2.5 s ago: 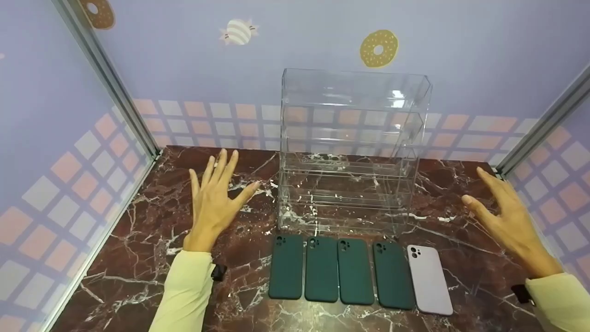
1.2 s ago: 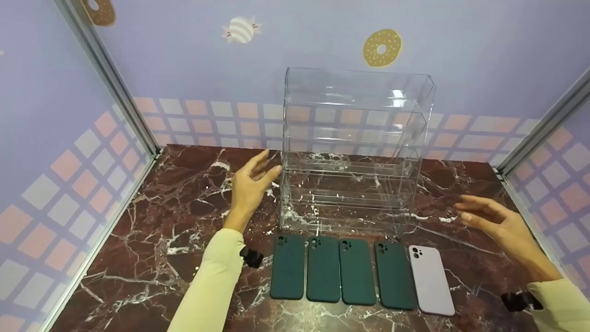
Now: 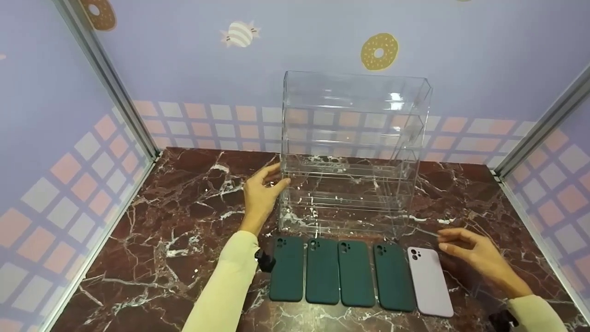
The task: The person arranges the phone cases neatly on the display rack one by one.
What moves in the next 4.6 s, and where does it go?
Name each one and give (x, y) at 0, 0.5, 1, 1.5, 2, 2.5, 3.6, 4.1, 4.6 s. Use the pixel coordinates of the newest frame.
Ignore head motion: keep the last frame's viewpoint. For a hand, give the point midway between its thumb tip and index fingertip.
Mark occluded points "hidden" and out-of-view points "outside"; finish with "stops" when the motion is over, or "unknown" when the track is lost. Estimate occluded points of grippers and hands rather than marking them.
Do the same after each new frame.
lavender phone case: (430, 281) (430, 281) (430, 282) (430, 282) (432, 282) (436, 273) (419, 198) (405, 154) (390, 120)
right hand: (435, 235) (429, 248) (424, 256) (427, 257) (430, 252) (441, 240) (438, 174) (425, 129) (411, 92)

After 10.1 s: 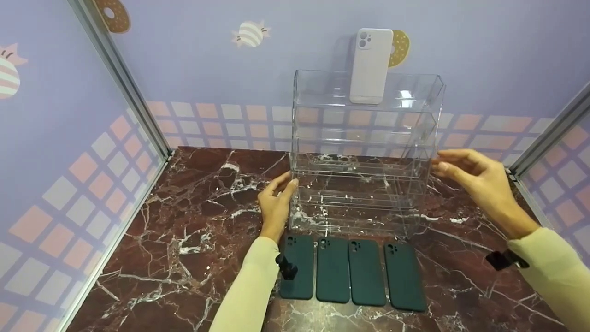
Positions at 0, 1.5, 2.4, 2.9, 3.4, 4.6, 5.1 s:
right hand: (435, 158) (417, 227) (405, 246) (402, 251) (402, 252) (408, 246) (414, 240)

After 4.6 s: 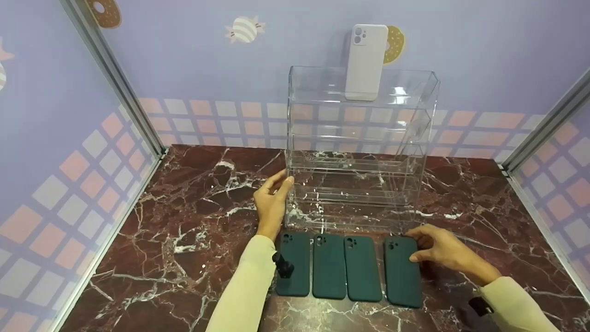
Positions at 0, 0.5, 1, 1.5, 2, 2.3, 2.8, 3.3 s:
dark green phone case: (403, 271) (405, 268) (407, 263) (404, 242) (402, 216) (400, 197) (392, 164) (382, 136)
right hand: (403, 242) (409, 236) (415, 230) (419, 215) (420, 192) (419, 173) (412, 139) (400, 109)

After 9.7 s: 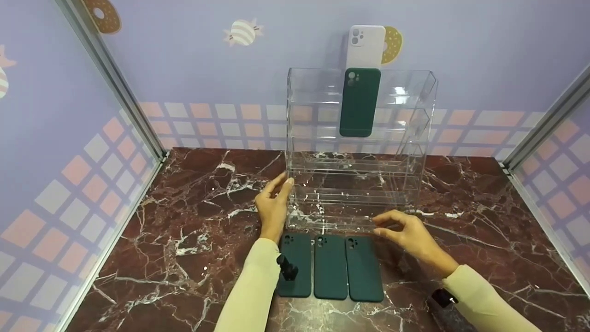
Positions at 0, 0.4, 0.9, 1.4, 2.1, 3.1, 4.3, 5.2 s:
dark green phone case: (364, 268) (364, 268) (364, 269) (364, 272) (364, 273) (367, 261) (372, 211) (380, 159)
right hand: (371, 223) (367, 232) (364, 240) (364, 245) (367, 247) (376, 230) (388, 187) (399, 134)

